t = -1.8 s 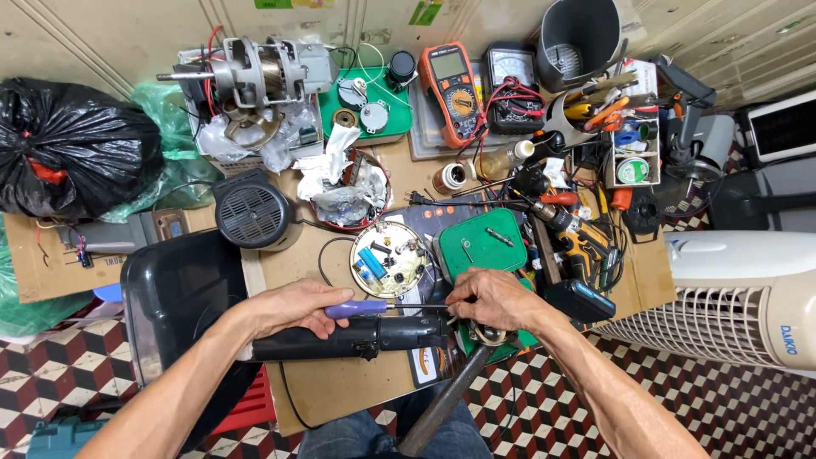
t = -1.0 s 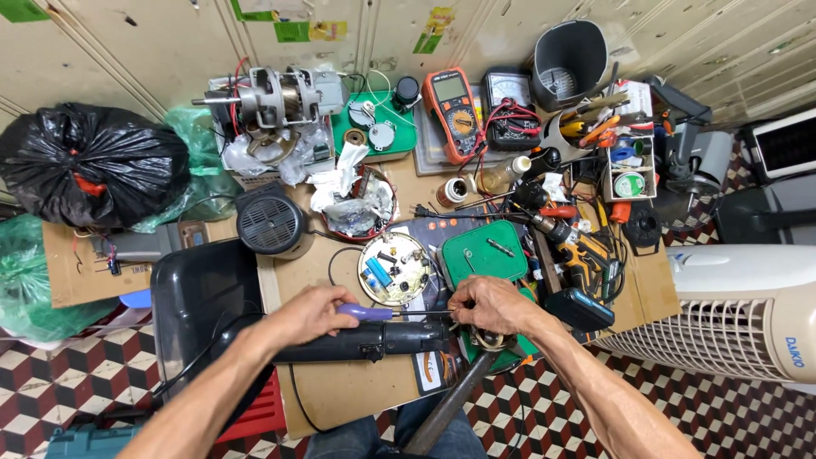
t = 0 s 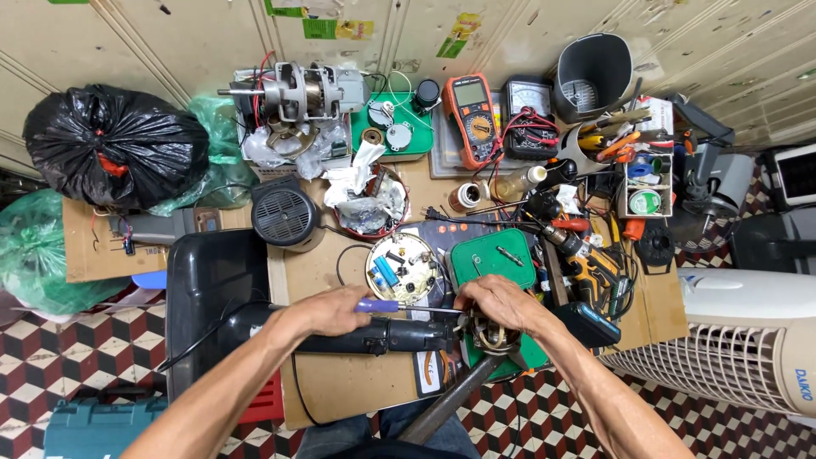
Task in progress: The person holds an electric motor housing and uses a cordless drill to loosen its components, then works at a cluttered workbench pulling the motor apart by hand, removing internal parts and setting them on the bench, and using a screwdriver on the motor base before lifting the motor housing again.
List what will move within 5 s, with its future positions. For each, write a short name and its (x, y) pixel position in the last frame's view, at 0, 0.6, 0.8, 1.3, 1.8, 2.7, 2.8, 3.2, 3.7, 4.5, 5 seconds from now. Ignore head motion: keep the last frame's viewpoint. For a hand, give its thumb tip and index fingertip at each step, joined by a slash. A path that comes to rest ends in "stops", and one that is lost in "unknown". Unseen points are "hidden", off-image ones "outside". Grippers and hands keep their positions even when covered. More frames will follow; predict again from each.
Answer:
purple-handled screwdriver: (394, 306) (396, 308) (394, 310) (401, 306) (394, 315) (395, 314) (391, 313) (411, 258) (417, 267) stops
black fan stand with exposed motor: (351, 337) (351, 336) (351, 338) (359, 331) (351, 339) (357, 336) (356, 337) (365, 329) (342, 329) (337, 361) outside
left hand: (368, 318)/(373, 295) (369, 316)/(376, 299) (367, 318)/(378, 306) (377, 315)/(387, 297) (388, 292)/(368, 329) (385, 286)/(368, 321) (378, 284)/(363, 319) (405, 255)/(393, 275) (390, 359)/(382, 296) (350, 387)/(341, 345) outside
right hand: (469, 289)/(463, 306) (467, 291)/(461, 307) (469, 291)/(462, 306) (461, 308)/(458, 310) (457, 320)/(454, 317) (463, 301)/(461, 312) (461, 299)/(467, 311) (467, 287)/(467, 299) (473, 281)/(461, 291) (500, 318)/(492, 289) outside/(315, 440)

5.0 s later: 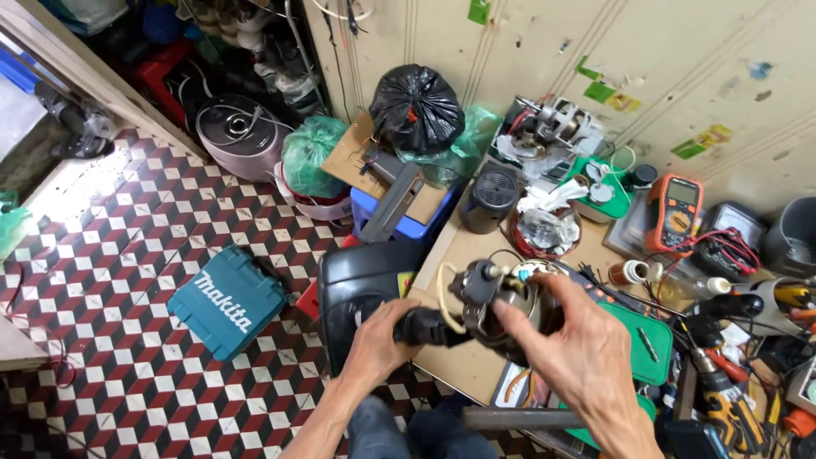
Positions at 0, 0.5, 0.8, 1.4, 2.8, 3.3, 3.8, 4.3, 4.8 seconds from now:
black fan stand with exposed motor: (427, 325) (353, 327) (339, 278) (348, 270) (336, 278) (344, 276) (393, 285) stops
left hand: (419, 345)/(416, 303) (361, 356)/(360, 310) (355, 303)/(361, 278) (359, 294)/(344, 252) (387, 291)/(351, 264) (381, 298)/(337, 263) (391, 355)/(392, 351) (422, 376)/(421, 374) (426, 405)/(428, 385)
right hand: (505, 309)/(538, 278) (392, 295)/(437, 283) (342, 269)/(392, 268) (384, 249)/(404, 255) (348, 297)/(370, 236) (367, 292)/(391, 228) (425, 434)/(435, 422) outside (437, 438)/(447, 428)

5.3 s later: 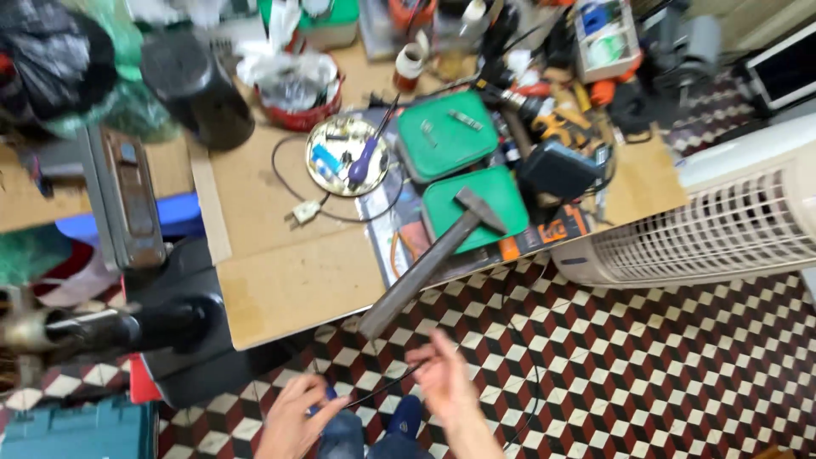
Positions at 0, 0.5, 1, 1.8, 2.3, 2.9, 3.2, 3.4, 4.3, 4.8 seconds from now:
black power cord: (383, 386) (471, 319) (547, 227) (568, 202) (638, 7) (610, 28) outside outside (520, 58) (518, 69)
yellow and black cordless drill: (556, 130) (556, 130) (556, 130) (540, 117) (555, 108) (562, 127) stops
left hand: (342, 402)/(321, 402) (386, 331)/(382, 321) (533, 199)/(529, 213) (550, 225)/(542, 218) (579, 53)/(560, 25) (556, 88)/(531, 56) (502, 28)/outside (516, 73)/(483, 54) (490, 75)/(484, 84) (485, 86)/(489, 100)
right hand: (441, 334)/(428, 334) (554, 255)/(535, 251) (567, 237)/(548, 245) (586, 118)/(539, 126) (640, 88)/(586, 104) (550, 91)/(559, 55) (551, 30)/(537, 40) outside (590, 74)/(574, 62) (639, 48)/(629, 44)

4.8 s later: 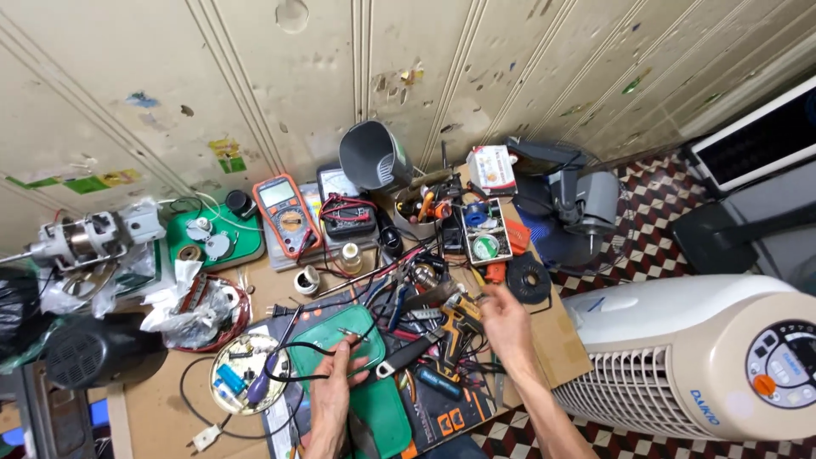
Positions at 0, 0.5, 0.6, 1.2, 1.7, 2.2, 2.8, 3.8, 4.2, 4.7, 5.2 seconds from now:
black power cord: (376, 319) (373, 285) (366, 292) (361, 316) (371, 334) (348, 373) (333, 357) outside stops
dark-handled hammer: (357, 436) (357, 436) (357, 436) (357, 436) (357, 436) (357, 436) (357, 436) (357, 436) (333, 439) (370, 399) (355, 390)
left hand: (340, 344)/(356, 340) (377, 321)/(385, 309) (376, 311)/(383, 299) (358, 379)/(351, 368) (373, 371)/(367, 355) (330, 383)/(316, 374) outside outside outside outside outside
right hand: (486, 299)/(483, 287) (461, 233)/(451, 232) (459, 238)/(455, 243) (464, 238)/(462, 234) (465, 237)/(462, 234) unknown

